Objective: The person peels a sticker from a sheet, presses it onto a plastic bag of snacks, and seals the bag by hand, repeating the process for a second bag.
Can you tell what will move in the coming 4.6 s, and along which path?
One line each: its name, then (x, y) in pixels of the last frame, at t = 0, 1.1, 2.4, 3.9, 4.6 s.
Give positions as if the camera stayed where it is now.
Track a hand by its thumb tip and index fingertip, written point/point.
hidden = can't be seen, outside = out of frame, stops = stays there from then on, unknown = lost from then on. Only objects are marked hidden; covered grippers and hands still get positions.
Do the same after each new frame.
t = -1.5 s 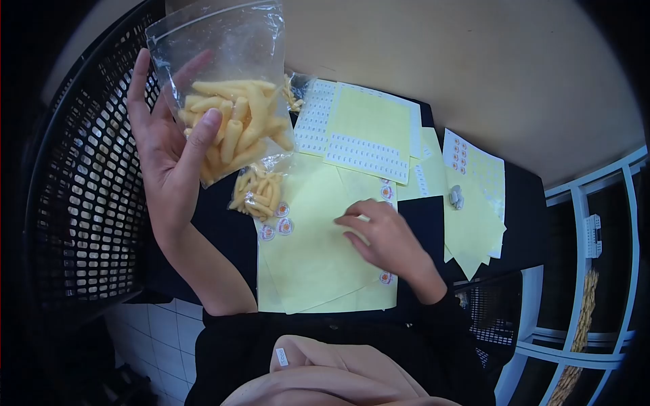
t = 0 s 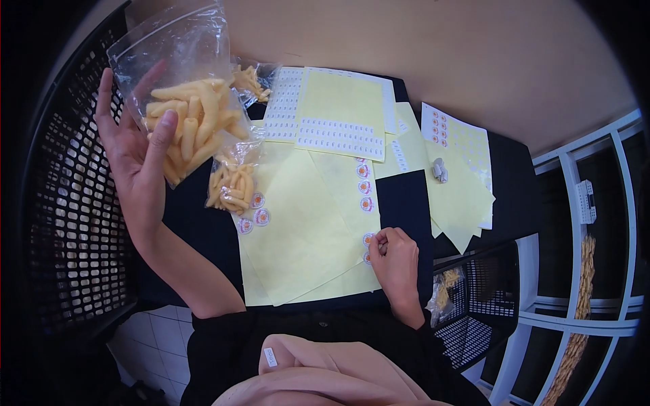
clear zip bag of yellow snacks: (188, 105) (253, 90) (306, 108) (200, 82) (182, 79)
round logo sticker: (369, 241) (371, 244) (323, 117) (202, 99) (172, 94)
left hand: (168, 108)/(117, 72) (239, 89)/(205, 28) (337, 154)/(314, 64) (198, 115)/(152, 48) (159, 105)/(123, 58)
right hand: (374, 239)/(380, 243) (380, 243)/(382, 247) (345, 114)/(351, 103) (404, 96)/(429, 53) (370, 138)/(375, 114)

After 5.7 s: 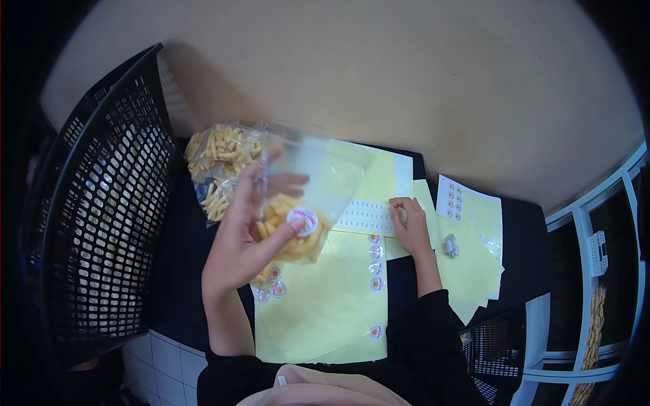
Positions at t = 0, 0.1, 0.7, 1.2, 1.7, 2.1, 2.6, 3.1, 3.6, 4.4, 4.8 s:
clear zip bag of yellow snacks: (302, 206) (313, 231) (313, 273) (313, 272) (313, 274) (347, 295) (490, 355) hidden hidden hidden hidden
clear zip bag of yellow snacks: (264, 275) (264, 275) (264, 275) (264, 275) (264, 275) (264, 275) (264, 275) (252, 285) outside (297, 321) (300, 321)
round logo sticker: (302, 220) (310, 248) (306, 287) (307, 288) (309, 286) (341, 308) hidden hidden hidden hidden hidden
small white printed label: (389, 205) (394, 201) (342, 242) (332, 233) hidden hidden hidden hidden hidden hidden hidden
left hand: (298, 218)/(270, 150) (307, 241)/(300, 173) (309, 280)/(329, 235) (313, 284)/(327, 235) (313, 287)/(319, 245) (317, 316)/(342, 264) (254, 234)/(241, 198) (271, 257)/(253, 215) (185, 227)/(178, 205) (301, 267)/(292, 259) (304, 268)/(291, 262)
right hand: (392, 211)/(394, 207) (397, 206)/(397, 203) (348, 240)/(350, 235) (343, 240)/(342, 225) (338, 241)/(350, 191) (395, 283)/(413, 224) (509, 355)/(523, 349) (513, 333)/(524, 333) (559, 301)/(582, 272) (339, 267)/(345, 254) (340, 269)/(346, 259)

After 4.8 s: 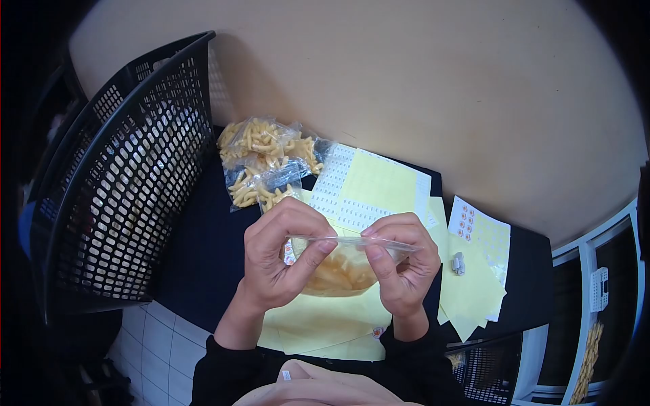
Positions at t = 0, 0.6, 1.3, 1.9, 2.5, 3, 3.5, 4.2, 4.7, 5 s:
clear zip bag of yellow snacks: (340, 267) (346, 272) (352, 259) (352, 254) (343, 250) (338, 245) (342, 231) (349, 234) (303, 243) (201, 226)
left hand: (336, 241)/(326, 234) (338, 239)/(326, 236) (347, 241)/(328, 204) (344, 239)/(304, 167) (341, 237)/(302, 166) (334, 228)/(282, 148) (322, 217)/(307, 157) (330, 225)/(306, 174) (322, 254)/(326, 225) (210, 181)/(219, 178)
right hand: (366, 247)/(372, 239) (367, 244)/(371, 238) (357, 244)/(393, 207) (355, 241)/(384, 211) (354, 239)/(384, 196) (362, 234)/(387, 186) (373, 224)/(400, 178) (364, 225)/(365, 223) (340, 232)/(348, 227) (313, 243)/(307, 234)

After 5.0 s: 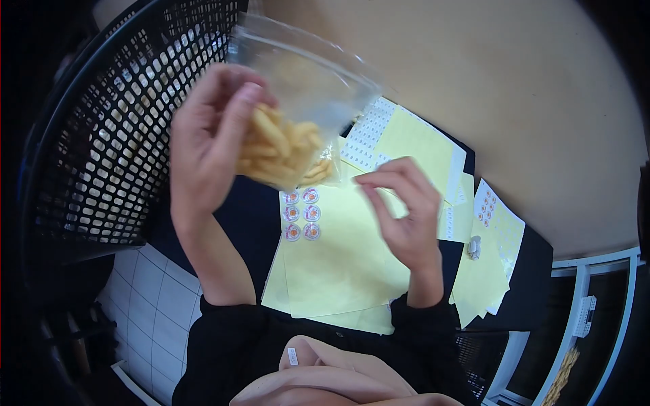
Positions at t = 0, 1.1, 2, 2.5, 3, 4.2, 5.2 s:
clear zip bag of yellow snacks: (292, 120) (371, 155) (417, 162) (434, 158) (409, 135) (376, 116) (380, 120)
round logo sticker: (312, 231) (413, 190) (409, 184) (420, 180) (399, 155) (364, 139) (371, 139)
left hand: (255, 91)/(266, 91) (358, 113)/(355, 123) (404, 193)/(407, 123) (415, 196)/(414, 116) (407, 158)/(393, 105) (376, 127)/(359, 85) (356, 96)/(366, 87)
right hand: (363, 196)/(359, 183) (423, 191)/(427, 186) (420, 179)/(479, 133) (441, 184)/(464, 155) (473, 177)/(505, 148) (426, 192)/(432, 177) (430, 189)/(433, 182)

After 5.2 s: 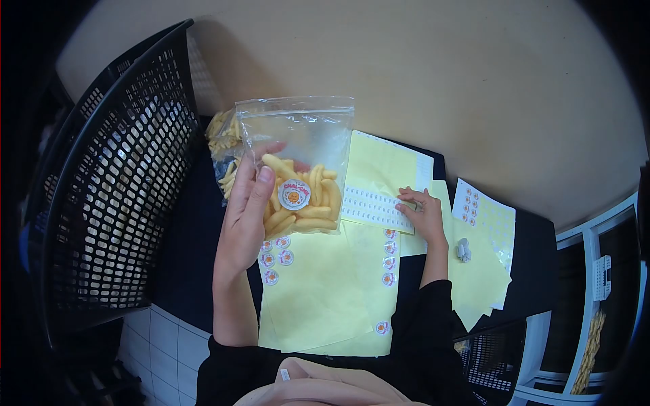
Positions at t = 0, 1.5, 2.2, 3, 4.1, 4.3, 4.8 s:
clear zip bag of yellow snacks: (299, 175) (336, 266) (338, 269) (341, 201) (503, 351) hidden hidden
clear zip bag of yellow snacks: hidden (283, 205) (283, 205) (283, 205) (283, 205) (273, 214) (267, 193)
round logo sticker: (294, 195) (334, 274) (329, 279) (335, 222) hidden hidden hidden
small white printed label: (400, 202) (364, 218) (356, 224) (325, 146) hidden hidden hidden
left hand: (265, 164)/(284, 144) (344, 252)/(354, 221) (342, 261)/(353, 225) (325, 201)/(333, 181) (244, 189)/(225, 185) (264, 191)/(243, 198) (267, 176)/(262, 160)
right hand: (399, 207)/(401, 199) (377, 223)/(378, 219) (369, 225)/(375, 180) (369, 207)/(439, 150) (510, 355)/(517, 364) (471, 367)/(473, 371) (507, 338)/(507, 338)

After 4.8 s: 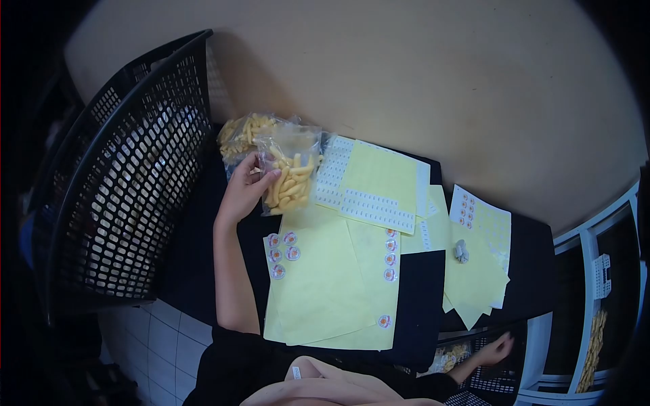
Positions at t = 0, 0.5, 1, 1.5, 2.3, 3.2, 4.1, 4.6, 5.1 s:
clear zip bag of yellow snacks: (289, 175) (348, 201) (345, 206) (341, 197) (344, 197) (347, 194) (333, 179) (300, 185) (187, 166)
left hand: (280, 174)/(275, 161) (333, 217)/(324, 186) (331, 204)/(323, 181) (325, 196)/(323, 190) (334, 202)/(323, 160) (340, 200)/(314, 155) (300, 179)/(308, 169) (311, 215)/(305, 168) (166, 157)/(173, 140)
right hand: (508, 335)/(508, 335) (396, 200)/(427, 160) (385, 190)/(386, 187) (363, 200)/(370, 193) (358, 200)/(367, 189) (353, 201)/(384, 178) (370, 187)/(388, 143) (385, 177)/(401, 138) (286, 249)/(278, 237)

